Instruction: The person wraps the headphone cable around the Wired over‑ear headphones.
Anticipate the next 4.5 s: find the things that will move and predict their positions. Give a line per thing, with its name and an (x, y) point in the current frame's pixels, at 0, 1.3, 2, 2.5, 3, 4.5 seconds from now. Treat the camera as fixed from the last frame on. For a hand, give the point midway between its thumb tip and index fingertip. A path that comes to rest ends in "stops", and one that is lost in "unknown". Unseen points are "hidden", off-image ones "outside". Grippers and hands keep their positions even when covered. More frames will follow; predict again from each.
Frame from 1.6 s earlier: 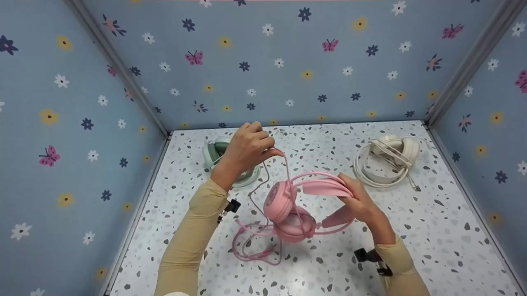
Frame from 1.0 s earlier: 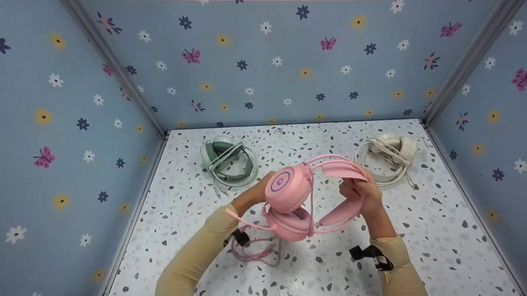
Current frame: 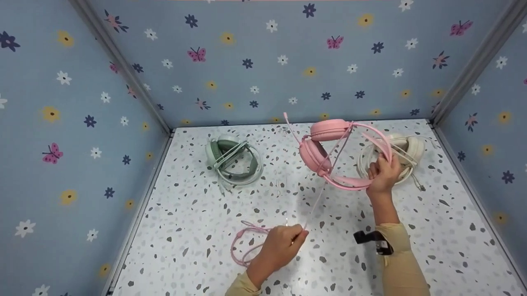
pink wired over-ear headphones: (333, 151) (316, 192) (307, 221) (306, 207) (309, 180) (338, 170)
left hand: (294, 233) (263, 189) (271, 152) unknown
right hand: (375, 153) (348, 171) (337, 188) (349, 176) (353, 169) (378, 168)

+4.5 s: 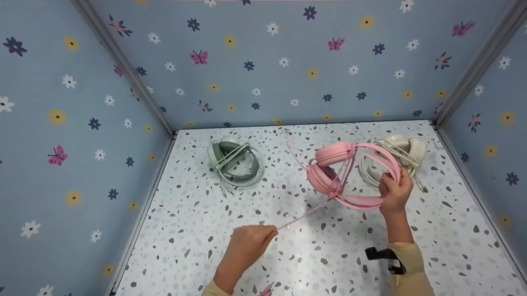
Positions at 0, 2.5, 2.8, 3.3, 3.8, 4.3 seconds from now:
pink wired over-ear headphones: (339, 171) (307, 176) (315, 159) (317, 155) (308, 164) (308, 176)
right hand: (379, 170) (351, 165) (353, 152) (348, 152) (339, 156) (329, 162)

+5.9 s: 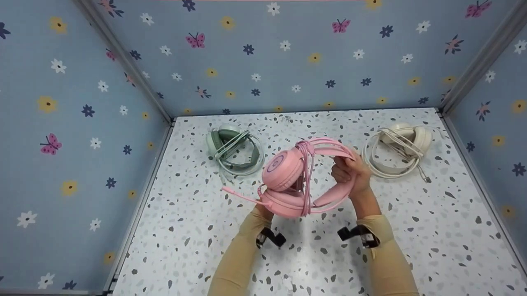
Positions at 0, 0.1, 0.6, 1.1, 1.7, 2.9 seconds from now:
pink wired over-ear headphones: (298, 181) (297, 181) (298, 170) (297, 170) (296, 169) (290, 129)
right hand: (338, 156) (335, 156) (337, 156) (336, 164) (327, 169) (336, 180)

